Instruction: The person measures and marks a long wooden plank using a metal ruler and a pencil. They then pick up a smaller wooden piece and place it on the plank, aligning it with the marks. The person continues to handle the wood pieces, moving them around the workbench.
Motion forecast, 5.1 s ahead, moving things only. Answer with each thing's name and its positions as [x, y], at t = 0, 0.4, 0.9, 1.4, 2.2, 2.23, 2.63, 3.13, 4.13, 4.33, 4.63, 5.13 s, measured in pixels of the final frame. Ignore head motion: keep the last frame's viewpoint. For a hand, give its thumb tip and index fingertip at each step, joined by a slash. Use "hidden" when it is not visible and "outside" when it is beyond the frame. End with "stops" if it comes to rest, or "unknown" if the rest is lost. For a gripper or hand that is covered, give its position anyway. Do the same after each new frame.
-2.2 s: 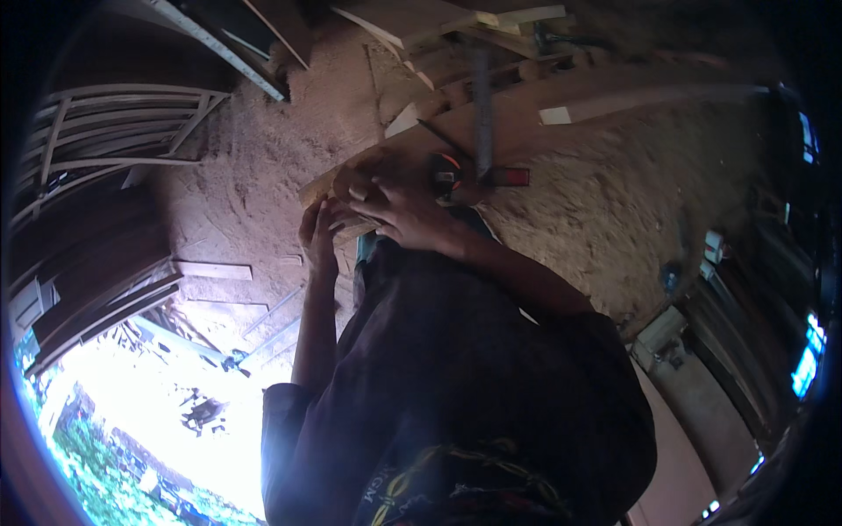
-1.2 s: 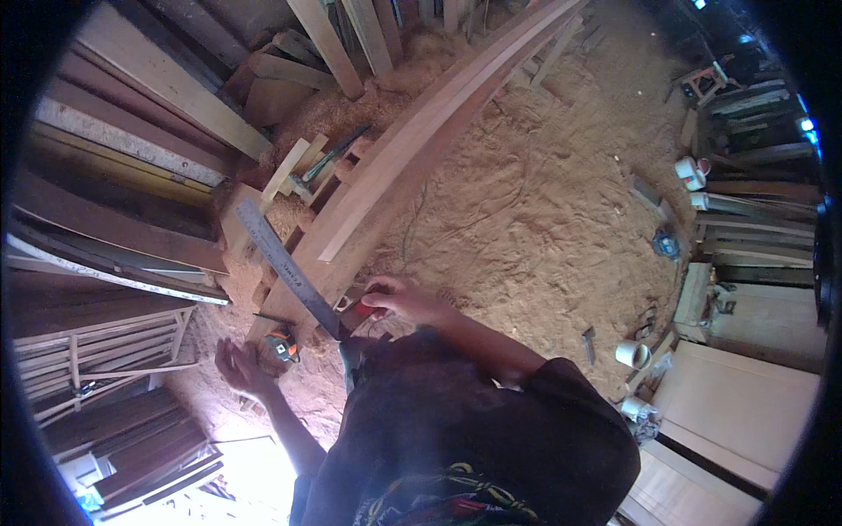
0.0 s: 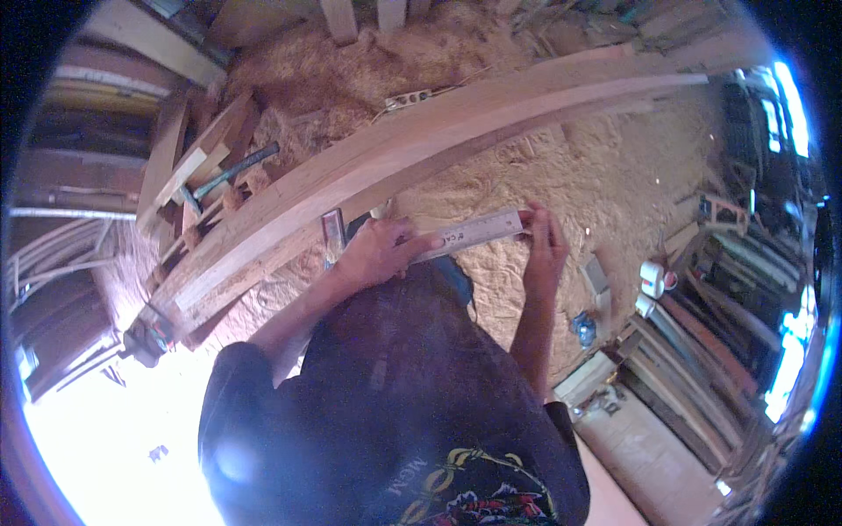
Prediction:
metal try square with red handle: [447, 241] [433, 182] [470, 167] [471, 173] [475, 173] [474, 172] [498, 179] [441, 233] [159, 321] [164, 324] [157, 309] [168, 307]
left hand: [431, 242]/[406, 254] [428, 209]/[421, 236] [470, 188]/[477, 210] [467, 191]/[479, 213] [471, 192]/[481, 212] [471, 192]/[480, 212] [476, 191]/[475, 213] [429, 201]/[404, 207] [429, 322]/[432, 315] [413, 338]/[416, 330] [386, 354]/[390, 346] [344, 389]/[348, 380]
right hand: [531, 215]/[523, 204] [462, 142]/[455, 134] [446, 126]/[432, 123] [438, 127]/[425, 128] [443, 129]/[431, 132] [445, 129]/[433, 132] [486, 156]/[457, 148] [439, 185]/[429, 187] [180, 317]/[182, 321] [189, 324]/[193, 326] [188, 303]/[196, 310] [192, 301]/[199, 310]

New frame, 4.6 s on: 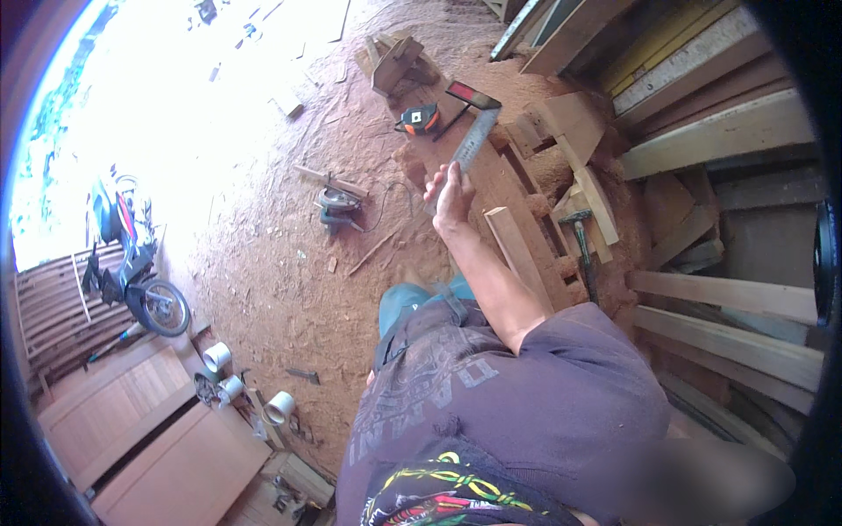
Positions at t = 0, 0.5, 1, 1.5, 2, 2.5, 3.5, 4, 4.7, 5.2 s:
metal try square with red handle: [475, 138] [466, 147] [439, 137] [456, 145] [445, 154] stops
long planed wooden plank with dark spots: [518, 256] [518, 256] [518, 256] [518, 256] [518, 256] [518, 256] [591, 455] [601, 483] [587, 484] [592, 511]
left hand: [366, 351]/[371, 351] [312, 297]/[321, 297] [307, 260]/[313, 260] [320, 251]/[327, 252] [351, 240]/[356, 241] [409, 260]/[409, 256] [558, 384]/[575, 373] [587, 381]/[583, 371] [537, 393]/[538, 387] [490, 454]/[513, 419]
right hand: [455, 161]/[443, 168] [448, 158]/[435, 164] [430, 164]/[419, 175] [437, 169]/[426, 179] [435, 243]/[431, 255] [465, 354]/[467, 354] [447, 393]/[446, 392] [578, 488]/[574, 479] [575, 501]/[572, 496] [600, 517]/[600, 510]

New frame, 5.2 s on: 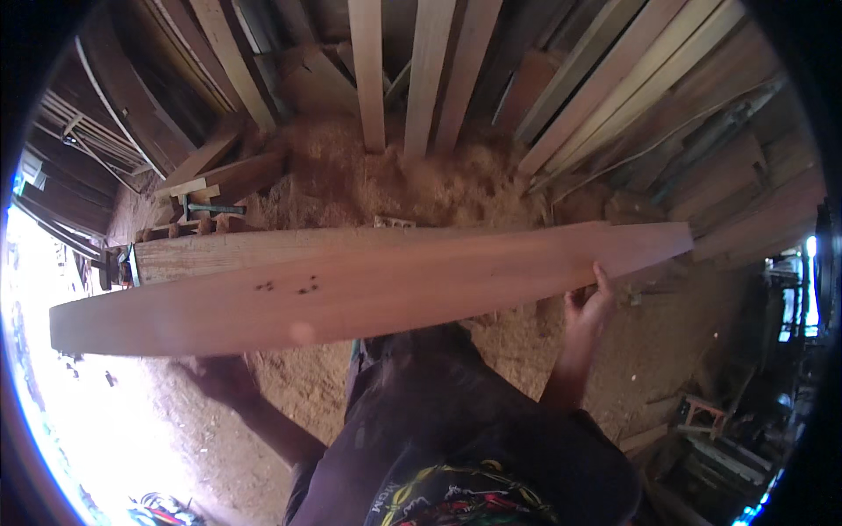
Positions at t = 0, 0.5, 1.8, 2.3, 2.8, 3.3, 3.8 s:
long planed wooden plank with dark spots: [395, 287] [301, 320] [200, 245] [257, 17] [370, 15] [374, 28] outside
left hand: [185, 359]/[189, 326] [119, 432]/[107, 409] [79, 243]/[57, 262] [194, 17]/[152, 5] [346, 233]/[319, 218] [355, 254]/[341, 244] [351, 262]/[337, 250]
right hand: [598, 263]/[596, 259] [424, 242]/[418, 237] [357, 149]/[355, 161] [322, 33]/outside outside outside [406, 174]/[414, 166]

